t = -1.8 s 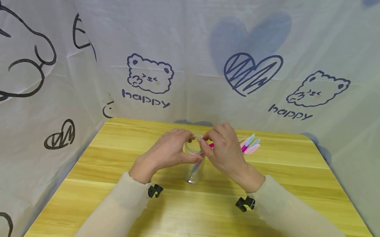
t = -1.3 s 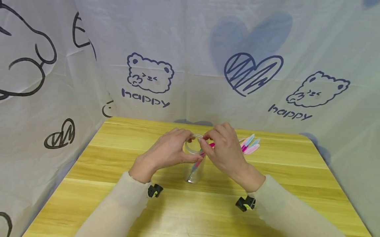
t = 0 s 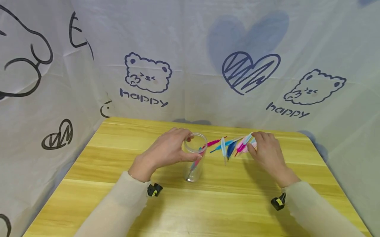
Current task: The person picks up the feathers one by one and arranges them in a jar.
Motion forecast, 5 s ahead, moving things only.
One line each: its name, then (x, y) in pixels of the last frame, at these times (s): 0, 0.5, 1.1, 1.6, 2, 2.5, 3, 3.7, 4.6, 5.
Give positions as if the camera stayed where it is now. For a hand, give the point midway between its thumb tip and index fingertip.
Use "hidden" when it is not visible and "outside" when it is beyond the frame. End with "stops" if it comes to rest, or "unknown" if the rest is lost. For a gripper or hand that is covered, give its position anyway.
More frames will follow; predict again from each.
light pink feather: (251, 147) (251, 147) (255, 149) (250, 160) (251, 161) (251, 161) (252, 161) (256, 156) stops
right hand: (247, 138) (236, 153) (235, 159) (250, 171) (260, 158) (256, 160) (257, 162) (259, 159) (260, 158) (260, 155)

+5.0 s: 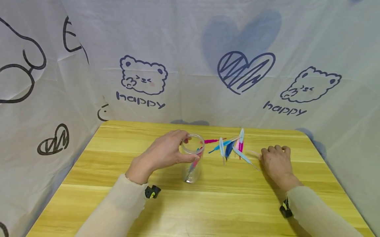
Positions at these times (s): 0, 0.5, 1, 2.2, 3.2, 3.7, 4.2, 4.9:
light pink feather: (255, 154) (254, 149) (254, 140) (239, 130) (216, 121) (197, 121) (187, 137) (188, 138)
right hand: (258, 154) (259, 151) (258, 142) (243, 131) (216, 124) (196, 129) (192, 141) (191, 144)

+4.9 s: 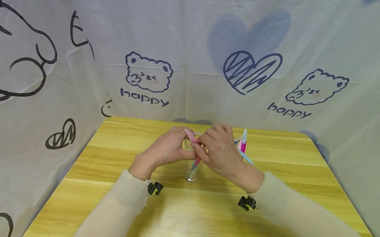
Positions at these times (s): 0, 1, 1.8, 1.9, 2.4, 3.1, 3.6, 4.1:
light pink feather: (192, 137) (197, 166) stops
right hand: (195, 144) (204, 138) (241, 138) (243, 140) (249, 151) (248, 158) stops

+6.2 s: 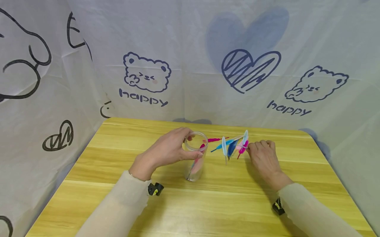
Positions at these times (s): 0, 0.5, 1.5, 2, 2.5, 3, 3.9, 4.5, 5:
light blue feather: (242, 146) (242, 140) (234, 121) (221, 111) (196, 115) (182, 134) (195, 166) stops
right hand: (245, 147) (247, 142) (234, 126) (221, 121) (197, 127) (189, 139) (188, 139) (192, 136) (216, 129)

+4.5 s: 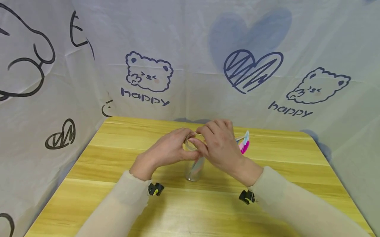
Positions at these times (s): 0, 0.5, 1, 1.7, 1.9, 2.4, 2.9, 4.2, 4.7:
magenta feather: (245, 148) (245, 148) (245, 148) (245, 148) (245, 148) (248, 148) (252, 156) (252, 167) (251, 161)
right hand: (194, 136) (218, 129) (235, 133) (246, 140) (244, 145) (234, 157) (243, 168) (248, 173) (252, 163)

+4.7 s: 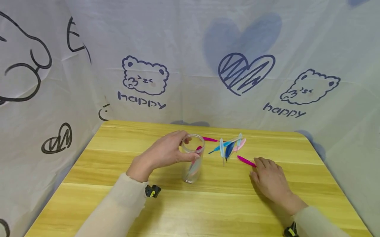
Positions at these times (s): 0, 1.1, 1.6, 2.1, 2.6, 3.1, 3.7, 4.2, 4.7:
magenta feather: (247, 161) (244, 160) (246, 157) (246, 158) (245, 153) (245, 151) (243, 147) (240, 141) (232, 131)
right hand: (249, 163) (249, 161) (249, 160) (250, 160) (249, 154) (248, 151) (246, 147) (242, 142) (233, 133)

